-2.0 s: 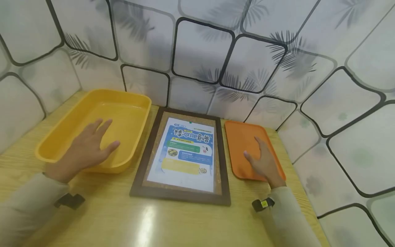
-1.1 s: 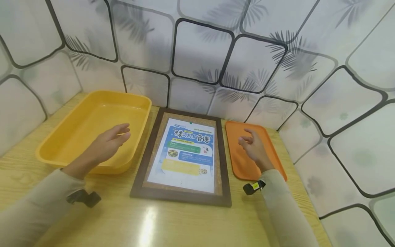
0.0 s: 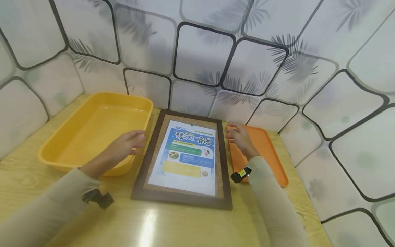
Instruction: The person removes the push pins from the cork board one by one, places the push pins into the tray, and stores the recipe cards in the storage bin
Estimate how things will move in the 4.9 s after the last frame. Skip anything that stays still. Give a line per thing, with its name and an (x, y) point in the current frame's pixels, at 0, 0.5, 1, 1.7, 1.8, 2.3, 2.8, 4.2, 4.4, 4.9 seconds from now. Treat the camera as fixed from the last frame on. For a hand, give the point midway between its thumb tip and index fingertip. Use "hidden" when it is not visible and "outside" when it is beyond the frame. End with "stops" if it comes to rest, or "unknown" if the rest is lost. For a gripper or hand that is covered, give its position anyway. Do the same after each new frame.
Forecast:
left hand: (145, 135) (152, 140) (158, 145) (160, 151) (160, 151) (160, 152) (160, 152) stops
right hand: (228, 126) (221, 123) (215, 122) (208, 122) (208, 122) (202, 123) (196, 123) (193, 128) stops

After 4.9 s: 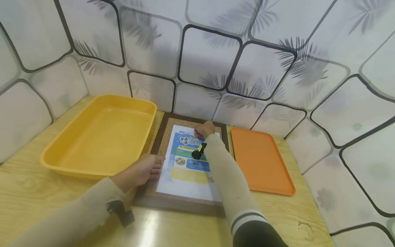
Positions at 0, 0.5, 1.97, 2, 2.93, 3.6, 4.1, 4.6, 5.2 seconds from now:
right hand: (197, 131) (196, 130) (197, 128) (197, 128) (198, 126) (203, 127) (210, 130) (217, 133) (224, 132)

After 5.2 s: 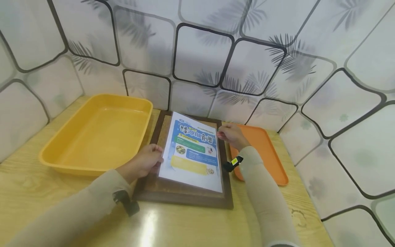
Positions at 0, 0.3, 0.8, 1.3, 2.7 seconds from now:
blue and white recipe card: (192, 150) (192, 150) (190, 145) (185, 141) (160, 126)
left hand: (164, 156) (163, 153) (161, 151) (155, 146) (127, 136)
right hand: (219, 128) (223, 129) (225, 130) (228, 132) (241, 139)

